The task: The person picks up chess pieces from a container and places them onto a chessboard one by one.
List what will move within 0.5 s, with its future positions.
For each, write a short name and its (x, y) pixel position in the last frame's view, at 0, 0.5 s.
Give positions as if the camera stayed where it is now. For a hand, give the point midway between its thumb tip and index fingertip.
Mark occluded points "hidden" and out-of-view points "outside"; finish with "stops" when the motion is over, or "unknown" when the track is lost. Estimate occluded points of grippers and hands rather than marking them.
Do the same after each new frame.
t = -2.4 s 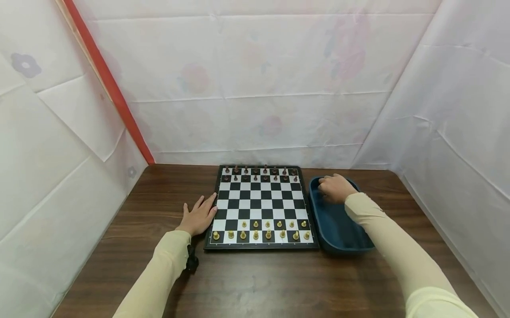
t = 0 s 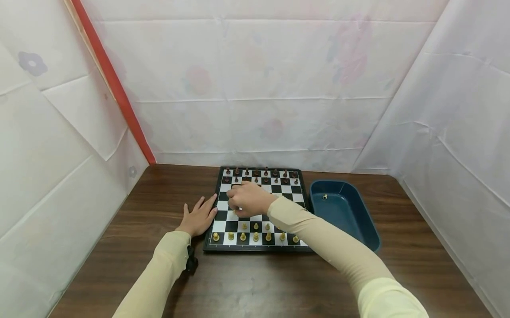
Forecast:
gold pawn: (237, 209) (231, 222)
right hand: (227, 211) (223, 222)

